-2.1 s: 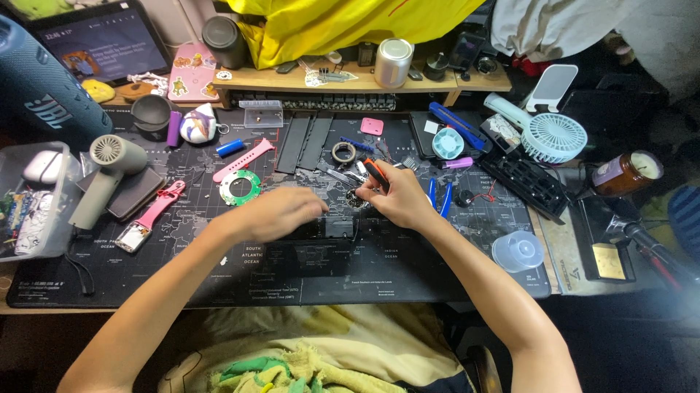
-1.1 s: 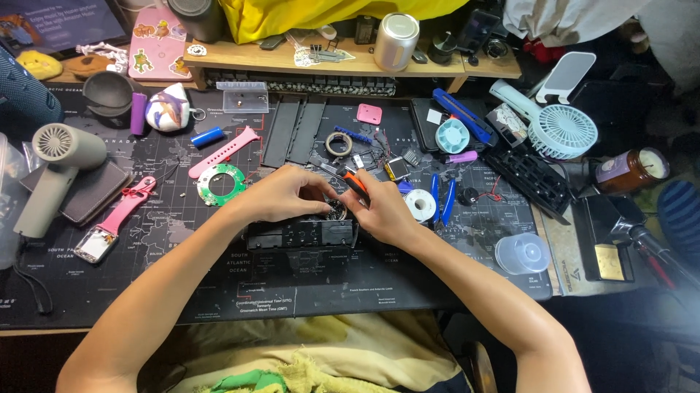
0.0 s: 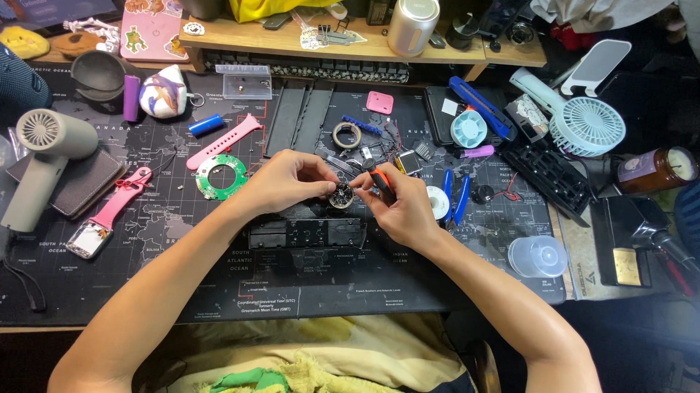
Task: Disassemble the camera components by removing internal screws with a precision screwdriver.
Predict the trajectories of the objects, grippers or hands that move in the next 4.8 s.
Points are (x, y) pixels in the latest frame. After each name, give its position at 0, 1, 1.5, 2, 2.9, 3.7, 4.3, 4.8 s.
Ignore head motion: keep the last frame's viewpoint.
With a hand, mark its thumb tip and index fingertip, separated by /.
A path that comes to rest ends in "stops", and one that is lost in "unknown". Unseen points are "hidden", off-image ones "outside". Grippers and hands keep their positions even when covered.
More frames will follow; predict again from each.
orange and black precision screwdriver: (381, 183) (378, 187) (384, 199) (373, 229) (363, 224) (358, 228) (355, 236) (358, 234)
right hand: (361, 191)/(367, 192) (354, 193)/(349, 189) (351, 211)/(354, 208) (355, 245)/(350, 245) (348, 250)/(347, 244) (350, 253)/(352, 244) (350, 250)/(347, 248) (350, 249)/(350, 241)

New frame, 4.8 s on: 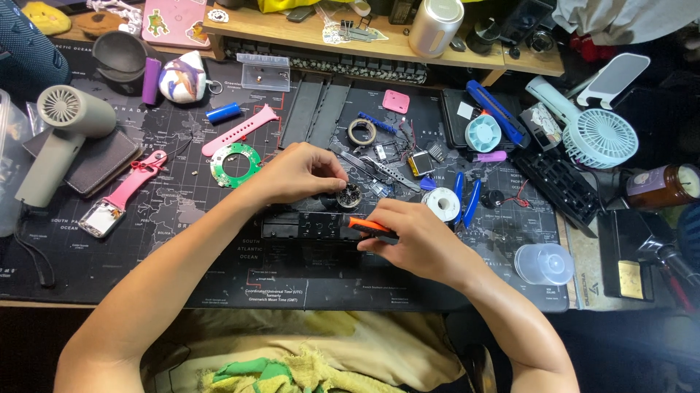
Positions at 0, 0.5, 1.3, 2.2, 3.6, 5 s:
left hand: (342, 186)/(344, 182) (336, 189)/(337, 184) (338, 241)/(356, 213) (346, 255)/(360, 218) stops
right hand: (362, 243)/(363, 235) (360, 246)/(362, 237) (377, 241)/(374, 240) (362, 252)/(368, 242) (363, 243)/(370, 240) (367, 239)/(368, 237)

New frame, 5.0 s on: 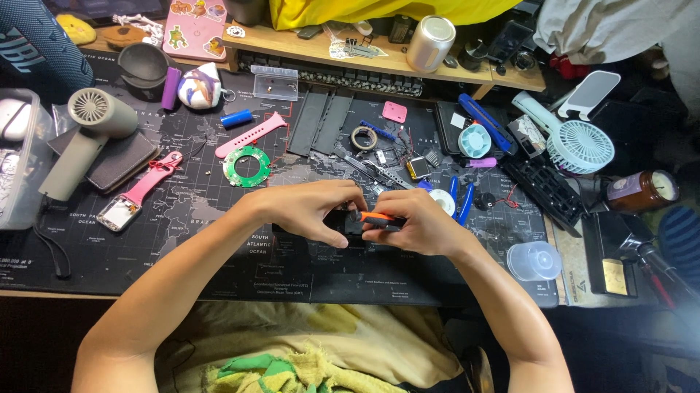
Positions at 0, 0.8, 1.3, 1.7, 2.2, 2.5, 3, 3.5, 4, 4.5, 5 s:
orange and black precision screwdriver: (380, 219) (417, 173) (397, 185) (381, 208) (383, 219) (383, 219) (383, 219) (380, 214) (467, 181) (491, 146) hidden
blue screwdriver bit holder: (378, 130) (378, 130) (378, 130) (378, 130) (376, 133) (371, 125) (364, 110) stops
left hand: (347, 247)/(359, 215) (358, 226)/(356, 199) (335, 140)/(337, 135) (359, 128)/(363, 122) (365, 118)/(366, 117) (362, 109)/(361, 109) (349, 93)/(350, 97) (347, 94)/(349, 96) (348, 91)/(350, 93) stops
right hand: (366, 235)/(367, 232) (390, 192)/(390, 186) (393, 203)/(387, 198) (384, 218)/(376, 205) (395, 207)/(385, 201) (402, 203)/(397, 199) (411, 204)/(410, 201) (413, 221)/(412, 214) (460, 139)/(452, 139) (472, 126)/(465, 125) (446, 143)/(448, 141)

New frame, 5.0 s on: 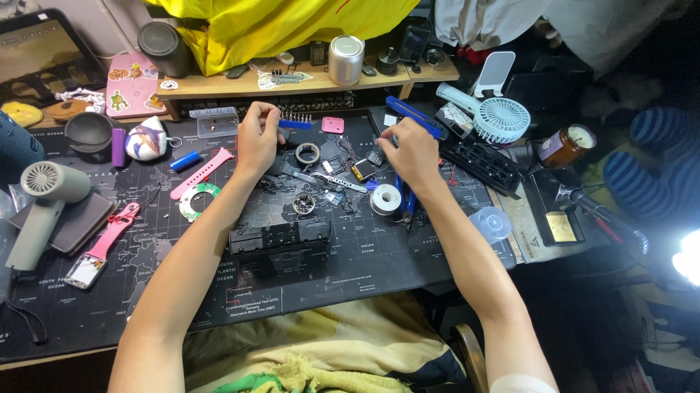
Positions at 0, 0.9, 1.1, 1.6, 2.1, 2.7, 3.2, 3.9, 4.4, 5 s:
orange and black precision screwdriver: hidden hidden hidden (386, 157) (395, 158) (378, 164) (368, 170) (380, 149) (366, 153) (363, 160)
blue screwdriver bit holder: (293, 124) (291, 124) (292, 124) (326, 138) (341, 154) (339, 153) (330, 166) (308, 135) (303, 137) (308, 148)
left hand: (275, 110)/(279, 112) (269, 109)/(275, 112) (277, 112)/(274, 113) (315, 134)/(308, 128) (342, 161)/(342, 140) (340, 155)/(342, 152) (332, 158)/(335, 154) (295, 143)/(296, 140) (317, 134)/(317, 129) (343, 150)/(344, 150)
right hand: (380, 140)/(382, 139) (354, 173)/(350, 171) (351, 180)/(345, 180) (356, 148)/(358, 134) (357, 150)/(358, 151) (347, 157)/(349, 153) (345, 162)/(345, 162) (360, 148)/(353, 136) (355, 152)/(345, 140) (348, 163)/(340, 147)

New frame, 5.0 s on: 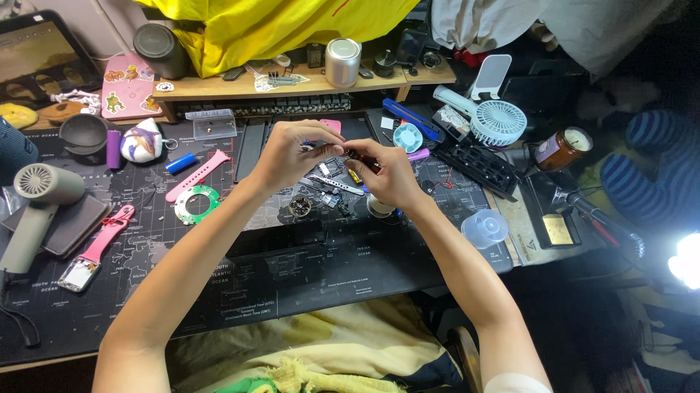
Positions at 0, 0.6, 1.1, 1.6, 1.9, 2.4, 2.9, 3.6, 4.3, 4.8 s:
orange and black precision screwdriver: (364, 159) (362, 162) (361, 163) (360, 162) (385, 136) (385, 134) (381, 132) (386, 129) (395, 119) (398, 127)
blue screwdriver bit holder: (310, 146) (310, 147) (311, 147) (313, 150) hidden hidden hidden hidden (288, 144) (288, 144)
left hand: (344, 149)/(345, 148) (345, 149)/(343, 147) (343, 149)/(342, 148) (342, 152)/(345, 151) (325, 140)/(325, 137) (315, 143)/(314, 140) (316, 138)/(320, 130) (321, 139)/(322, 138) (330, 208)/(330, 204) (325, 184)/(322, 182)
right hand: (349, 162)/(341, 146) (345, 167)/(344, 135) (342, 166)/(342, 133) (342, 164)/(340, 132) (370, 133)/(375, 105) (372, 130)/(374, 105) (370, 130)/(371, 104) (380, 122)/(376, 91) (390, 114)/(398, 98) (400, 117)/(422, 90)

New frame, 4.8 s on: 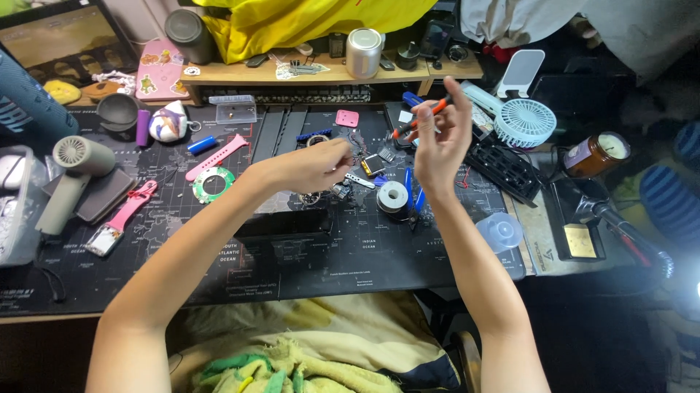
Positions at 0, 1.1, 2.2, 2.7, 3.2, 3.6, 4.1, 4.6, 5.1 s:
orange and black precision screwdriver: (422, 117) (382, 141) (378, 143) (377, 145) (375, 144) (377, 143) (388, 134) (382, 129) (408, 114)
left hand: (345, 171)/(342, 169) (348, 170)/(344, 170) (344, 170)/(342, 169) (345, 170)/(342, 169) (344, 172)/(342, 169) (338, 167)/(343, 167) (337, 138)/(345, 141) (334, 132)/(337, 136) (305, 131)/(307, 130)
right hand: (425, 106)/(450, 79) (378, 140)/(407, 105) (374, 145)/(397, 111) (369, 150)/(396, 115) (369, 147)/(388, 111) (365, 145)/(392, 113) (373, 130)/(410, 127) (373, 120)/(404, 123) (395, 121)/(367, 115)

